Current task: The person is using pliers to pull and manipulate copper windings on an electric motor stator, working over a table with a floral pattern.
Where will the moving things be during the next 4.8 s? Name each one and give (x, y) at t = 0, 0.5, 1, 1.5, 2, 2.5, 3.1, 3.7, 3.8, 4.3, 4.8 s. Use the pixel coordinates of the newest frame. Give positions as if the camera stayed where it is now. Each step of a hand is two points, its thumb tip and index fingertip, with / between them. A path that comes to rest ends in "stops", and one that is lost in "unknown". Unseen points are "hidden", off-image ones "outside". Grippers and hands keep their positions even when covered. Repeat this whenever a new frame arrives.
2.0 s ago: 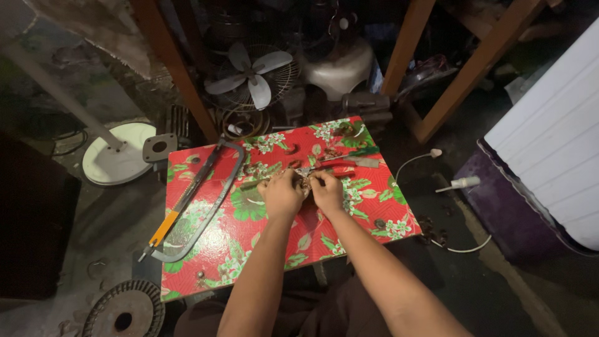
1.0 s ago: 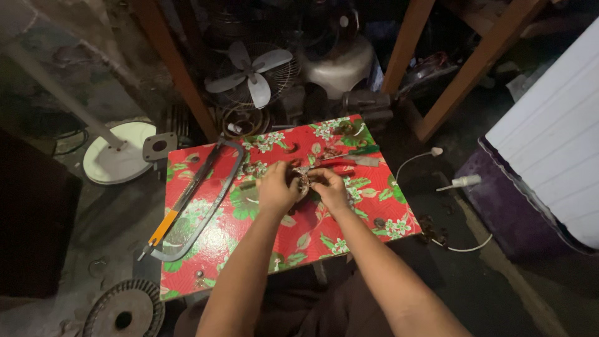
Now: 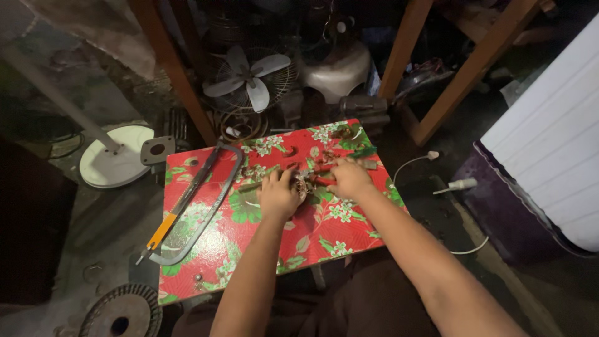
red-handled pliers: (323, 175) (330, 174) (324, 179) (323, 179) (321, 183) (323, 182) (331, 189) stops
left hand: (294, 186)/(290, 168) (307, 215)/(289, 168) (307, 211)/(287, 167) (307, 209)/(284, 167) (307, 210)/(284, 168) (307, 207)/(283, 166) (308, 206)/(284, 166) (309, 197)/(281, 163) (308, 195)/(279, 163) (305, 208)/(293, 164) (308, 204)/(289, 163)
right hand: (329, 191)/(334, 180) (345, 183)/(334, 180) (349, 182)/(334, 170) (344, 191)/(336, 178) (346, 186)/(344, 183) (346, 187)/(334, 168) (340, 201)/(340, 188) stops

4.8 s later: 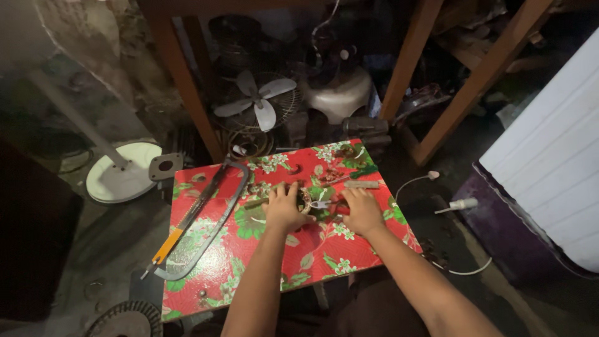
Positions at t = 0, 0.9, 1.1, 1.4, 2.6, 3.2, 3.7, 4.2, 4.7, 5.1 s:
red-handled pliers: (335, 206) (334, 205) (334, 206) (335, 211) (332, 201) (330, 202) (331, 196) (325, 192) (318, 197) (319, 191)
right hand: (346, 215)/(342, 195) (337, 216)/(339, 200) (336, 215)/(339, 201) (339, 219)/(337, 205) (335, 208)/(336, 194) (335, 210)/(334, 192) (346, 208)/(337, 199) (346, 194)/(346, 191) (328, 190)/(329, 186) (330, 185)/(330, 179)

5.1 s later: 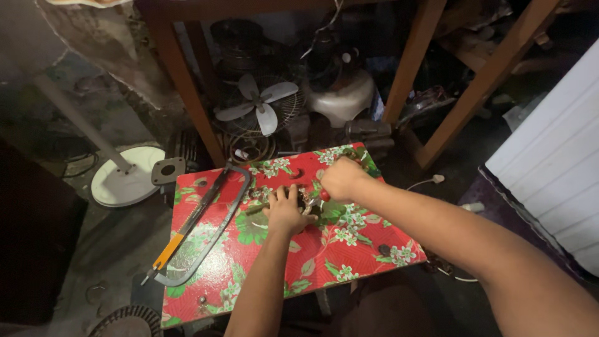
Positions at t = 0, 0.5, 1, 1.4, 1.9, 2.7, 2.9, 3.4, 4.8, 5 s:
red-handled pliers: (323, 197) (325, 194) (328, 194) (339, 194) (352, 196) stops
left hand: (315, 222)/(293, 183) (315, 222)/(293, 184) (316, 222)/(294, 183) (316, 221)/(294, 183) (310, 200)/(293, 184) (314, 204)/(294, 185) (311, 202)/(294, 184) (305, 203)/(296, 185) (306, 200)/(302, 195) (308, 201)/(303, 196)
right hand: (334, 190)/(334, 183) (346, 200)/(346, 189) (345, 191)/(339, 185) (343, 206)/(349, 187) (319, 206)/(320, 193) (321, 201)/(323, 200) (326, 196)/(328, 196) (338, 191)/(343, 180) (316, 211)/(318, 204) (317, 211)/(315, 200)

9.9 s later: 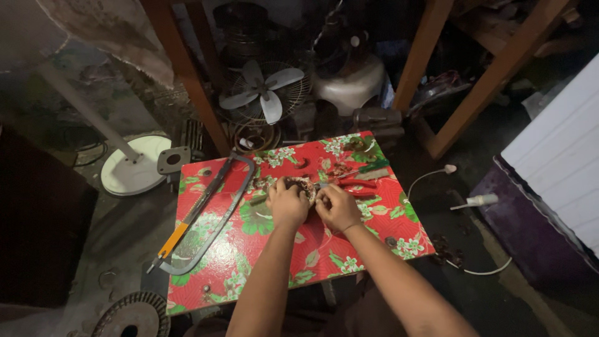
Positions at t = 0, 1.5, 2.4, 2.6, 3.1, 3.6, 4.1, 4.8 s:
red-handled pliers: (353, 187) (343, 195) (339, 195) (340, 195) (341, 196) (350, 191) (343, 187) (339, 181)
left hand: (302, 193)/(298, 189) (316, 211)/(298, 192) stops
right hand: (319, 201)/(320, 198) (365, 210)/(352, 193) (363, 206)/(350, 185) (356, 206)/(354, 184) (358, 204)/(353, 186) (361, 201)/(360, 180) (363, 197)/(353, 189) (354, 196)/(343, 179)

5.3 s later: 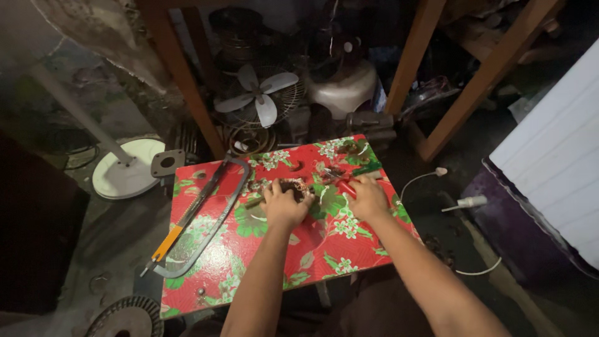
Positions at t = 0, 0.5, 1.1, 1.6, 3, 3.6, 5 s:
left hand: (312, 197)/(293, 196) (303, 191)/(297, 192) (305, 194)/(299, 191) (307, 193)/(299, 190) (306, 205)/(310, 191) (307, 204)/(312, 188) (306, 207)/(302, 192)
right hand: (347, 195)/(350, 183) (349, 199)/(350, 186) (350, 198)/(351, 185) (342, 196)/(349, 185) (314, 213)/(308, 198) (315, 209)/(311, 199) (338, 195)/(340, 189)

